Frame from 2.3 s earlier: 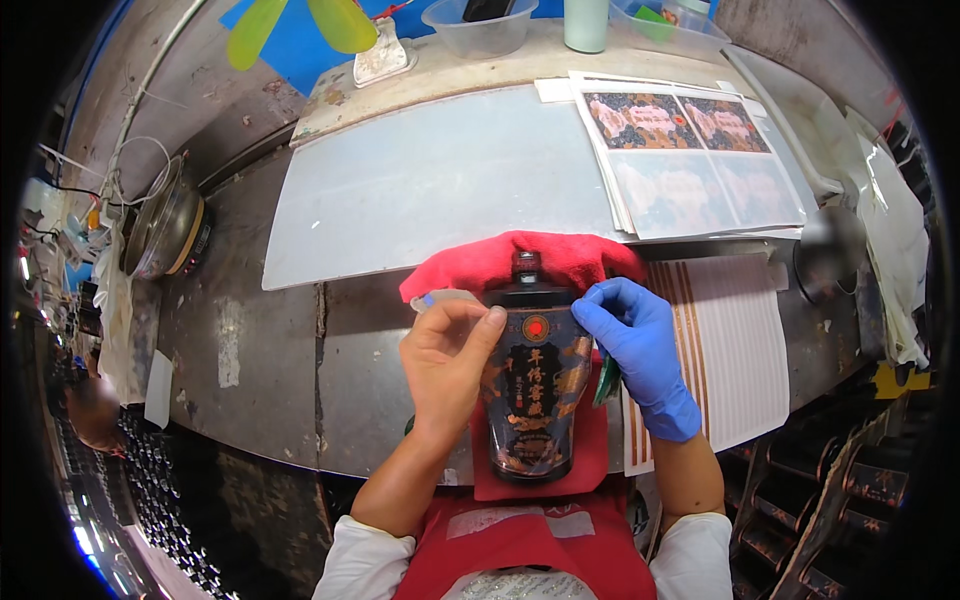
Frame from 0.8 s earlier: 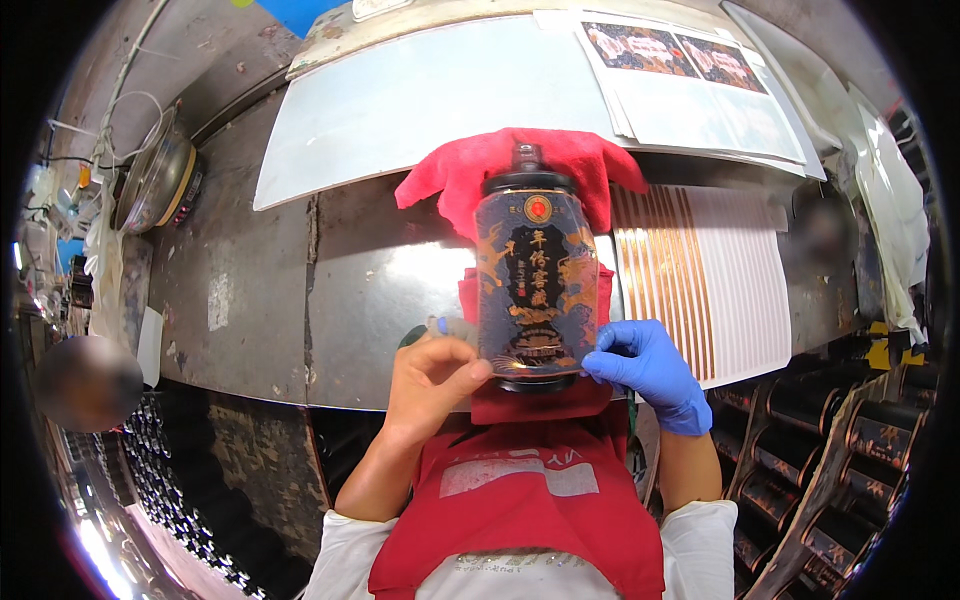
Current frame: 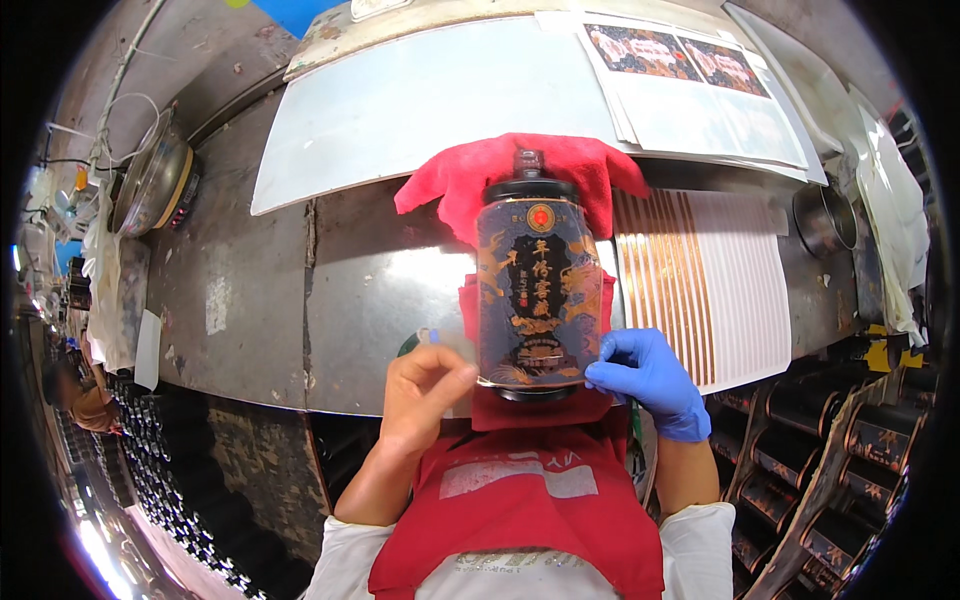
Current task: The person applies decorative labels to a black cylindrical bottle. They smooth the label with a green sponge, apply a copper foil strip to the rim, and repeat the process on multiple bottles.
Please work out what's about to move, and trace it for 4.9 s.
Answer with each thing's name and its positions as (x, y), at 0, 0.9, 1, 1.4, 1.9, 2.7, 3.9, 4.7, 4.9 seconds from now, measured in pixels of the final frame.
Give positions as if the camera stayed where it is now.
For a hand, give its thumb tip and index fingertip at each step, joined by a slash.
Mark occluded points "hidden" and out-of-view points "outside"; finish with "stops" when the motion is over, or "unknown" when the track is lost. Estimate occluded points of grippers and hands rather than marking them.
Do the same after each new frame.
green squeegee card: hidden (618, 408) (621, 410) (624, 403) (606, 338) (608, 306) (618, 309) (656, 334) (613, 350)
green squeegee card: (410, 348) (410, 348) (410, 348) (410, 348) (410, 348) (410, 348) (410, 348) (410, 348) (429, 358)
left hand: (467, 374)/(467, 362) (500, 351)/(475, 273) (484, 341)/(462, 270) (503, 361)/(481, 252) (499, 326)/(461, 234) (479, 238)/(469, 229) (486, 255)/(472, 203) (492, 346)/(464, 270) (433, 355)/(404, 320)
right hand: (587, 372)/(591, 375) (577, 359)/(581, 353) (579, 359)/(582, 353) (572, 347)/(574, 324) (579, 246)/(560, 252) (571, 235)/(582, 225) (588, 207)/(573, 231) (677, 305)/(661, 285) (610, 361)/(615, 320)

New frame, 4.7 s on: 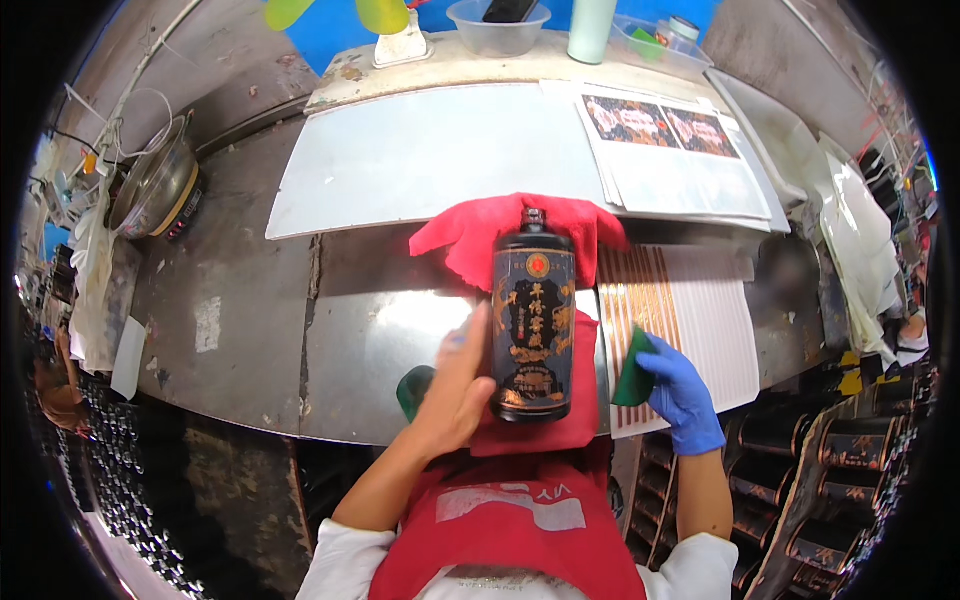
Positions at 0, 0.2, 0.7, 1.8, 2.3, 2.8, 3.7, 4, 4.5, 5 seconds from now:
green squeegee card: (634, 371) (602, 377) (517, 405) (599, 335) (595, 358) (571, 397) (597, 390) (602, 362) (574, 340) (601, 220)
green squeegee card: (415, 391) (430, 390) (407, 392) (471, 331) (472, 364) (428, 372) (420, 364) (449, 323) (508, 312) hidden
left hand: (495, 376)/(470, 311) (432, 389)/(407, 354) (416, 386)/(409, 359) (474, 321)/(460, 308) (469, 353)/(457, 341) (426, 360)/(414, 348) (419, 352)/(407, 331) (450, 337)/(449, 314) (474, 345)/(497, 328) (511, 276)/(524, 253)
right hand: (653, 344)/(639, 329) (599, 386)/(603, 352) (544, 426)/(521, 415) (599, 324)/(607, 304) (595, 345)/(604, 321) (579, 410)/(590, 398) (600, 391)/(615, 362) (594, 372)/(595, 346) (585, 368)/(594, 357) (592, 254)/(592, 227)

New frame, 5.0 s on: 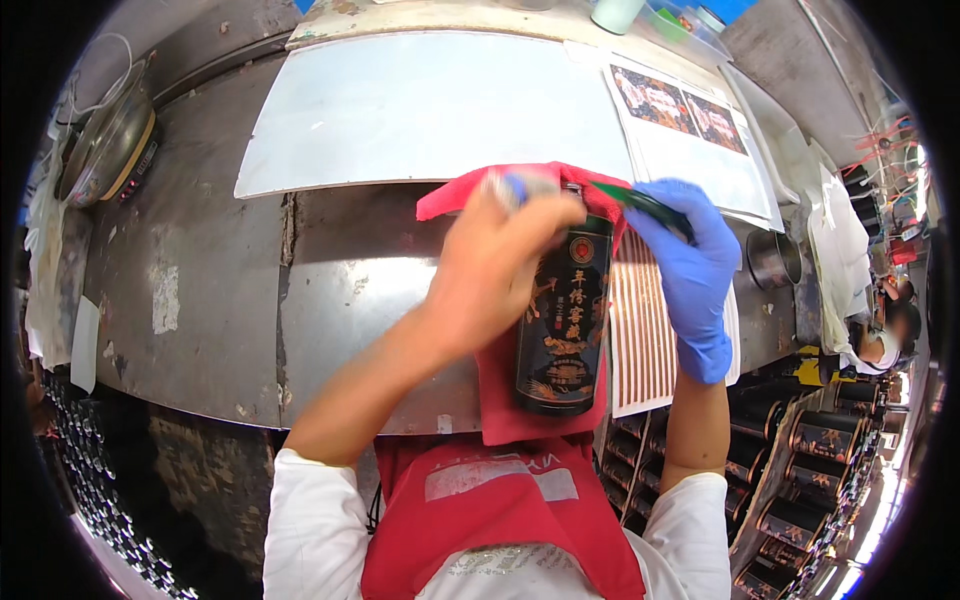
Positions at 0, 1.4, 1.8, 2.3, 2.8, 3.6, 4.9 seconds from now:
green squeegee card: (642, 207) (639, 403) (664, 421) (675, 440) (755, 426) (779, 330) (764, 314)
copper foil strip: hidden hidden (666, 315) (667, 323) (717, 352) (640, 271) (643, 250)
left hand: (543, 257)/(567, 236) (421, 375)/(413, 343) (521, 397)/(511, 325) (515, 394)/(508, 336) (542, 422)/(516, 341) (516, 260)/(516, 258) (526, 223)/(512, 222)
right hand: (627, 241)/(633, 213) (648, 406)/(652, 392) (677, 380)/(683, 378) (685, 395)/(679, 400) (741, 369)/(741, 373) (759, 279)/(760, 284) (752, 263)/(751, 269)

